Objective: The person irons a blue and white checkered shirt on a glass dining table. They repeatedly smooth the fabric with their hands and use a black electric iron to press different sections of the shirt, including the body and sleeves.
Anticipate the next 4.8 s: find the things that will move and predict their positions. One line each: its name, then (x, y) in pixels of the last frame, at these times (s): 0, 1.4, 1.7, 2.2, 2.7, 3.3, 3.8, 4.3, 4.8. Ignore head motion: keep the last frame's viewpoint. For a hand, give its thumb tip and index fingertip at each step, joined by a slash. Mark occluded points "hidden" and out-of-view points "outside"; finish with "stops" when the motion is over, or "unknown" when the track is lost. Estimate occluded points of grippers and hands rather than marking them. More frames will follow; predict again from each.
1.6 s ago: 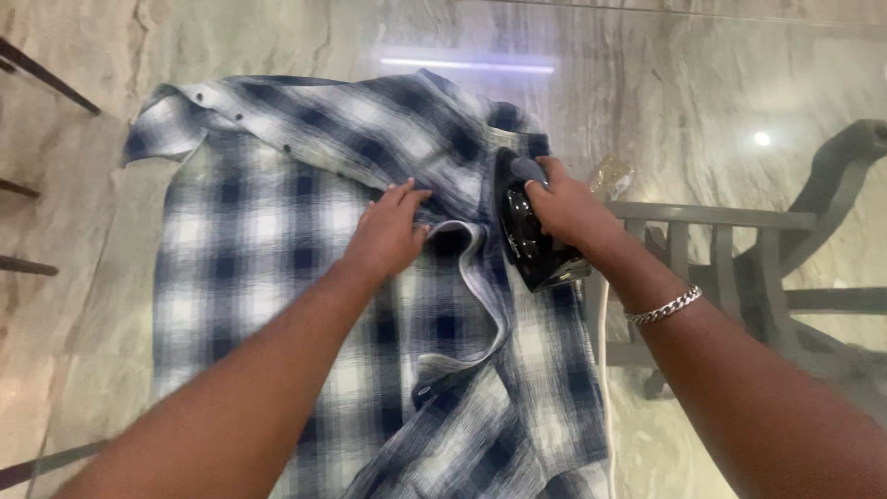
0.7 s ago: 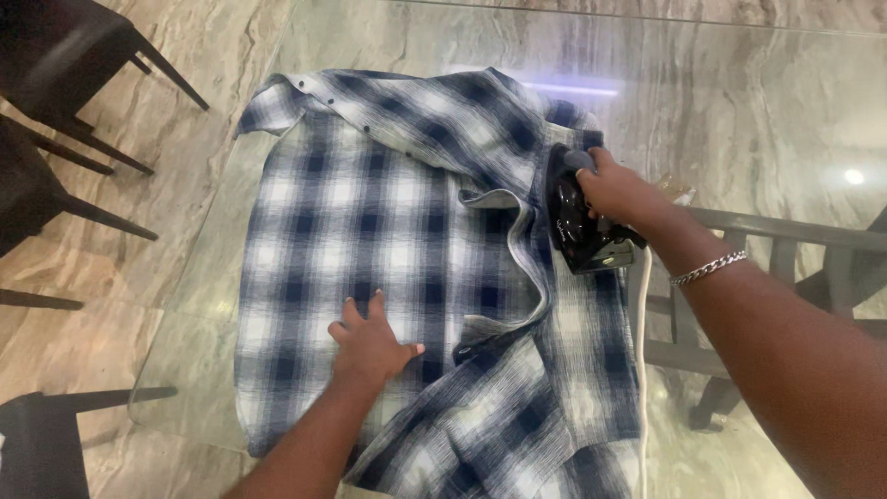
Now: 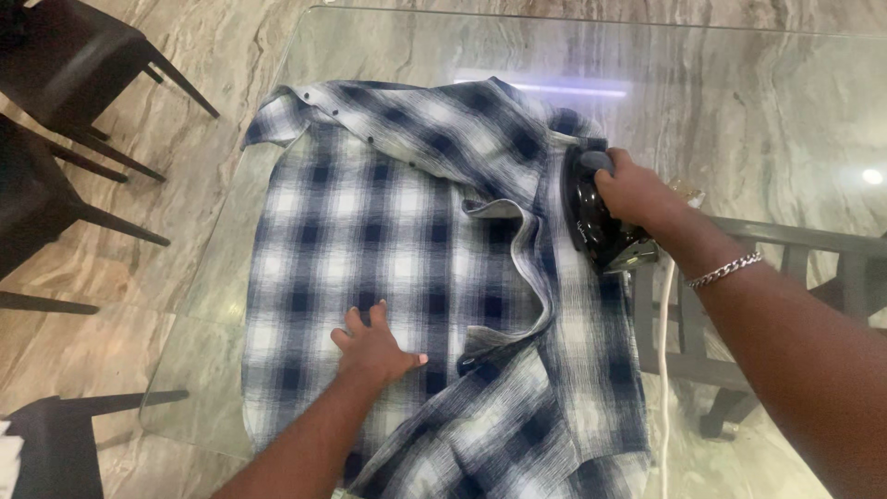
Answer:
black electric iron: (604, 211) (618, 238) (618, 210) (633, 335) (633, 354) (637, 412) (631, 422) (641, 440) (644, 448)
right hand: (601, 171)/(611, 151) (616, 200)/(629, 182) (618, 175)/(629, 155) (635, 310)/(641, 276) (638, 327)/(637, 291) (637, 392)/(624, 348) (633, 406)/(619, 362) (641, 420)/(628, 371) (644, 430)/(631, 379)

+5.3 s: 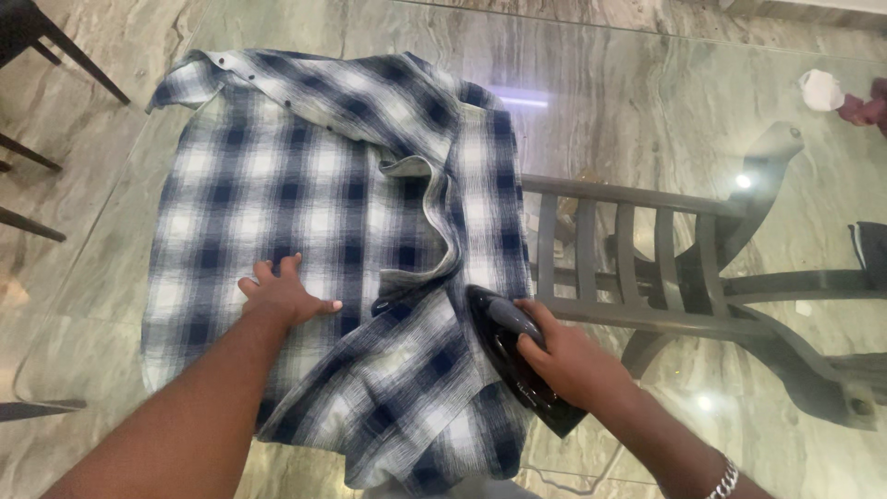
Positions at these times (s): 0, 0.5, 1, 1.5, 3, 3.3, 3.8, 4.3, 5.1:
black electric iron: (523, 358) (505, 310) (502, 291) (502, 245) (500, 198) (495, 169) (518, 175) (522, 232) (506, 273)
right hand: (523, 339)/(521, 301) (500, 277)/(511, 250) (497, 268)/(510, 240) (496, 217)/(507, 191) (497, 165)/(503, 145) (487, 130)/(498, 117) (517, 141)/(525, 123) (520, 204)/(532, 182) (505, 253)/(516, 225)

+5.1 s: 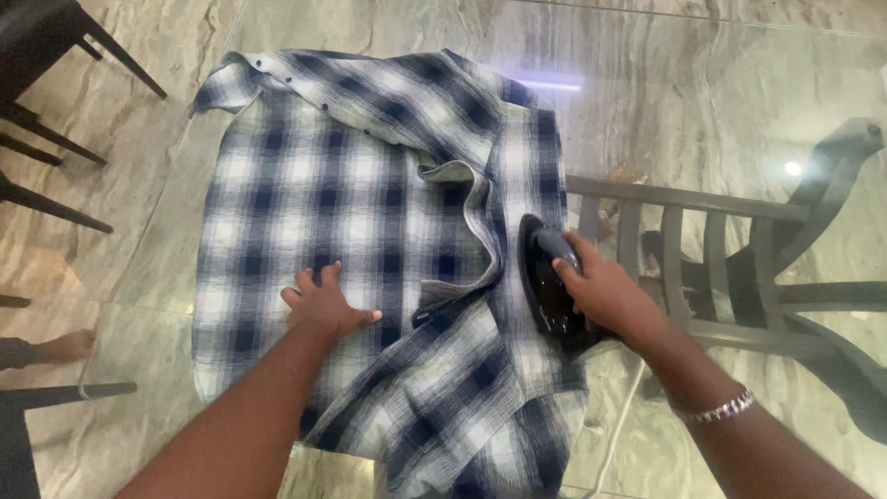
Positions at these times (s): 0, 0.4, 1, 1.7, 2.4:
black electric iron: (559, 284) (567, 346) (598, 359) (598, 368) (633, 374)
right hand: (559, 264)/(568, 234) (570, 330)/(569, 286) (602, 353)/(587, 308) (583, 357)/(577, 330) (620, 353)/(614, 330)

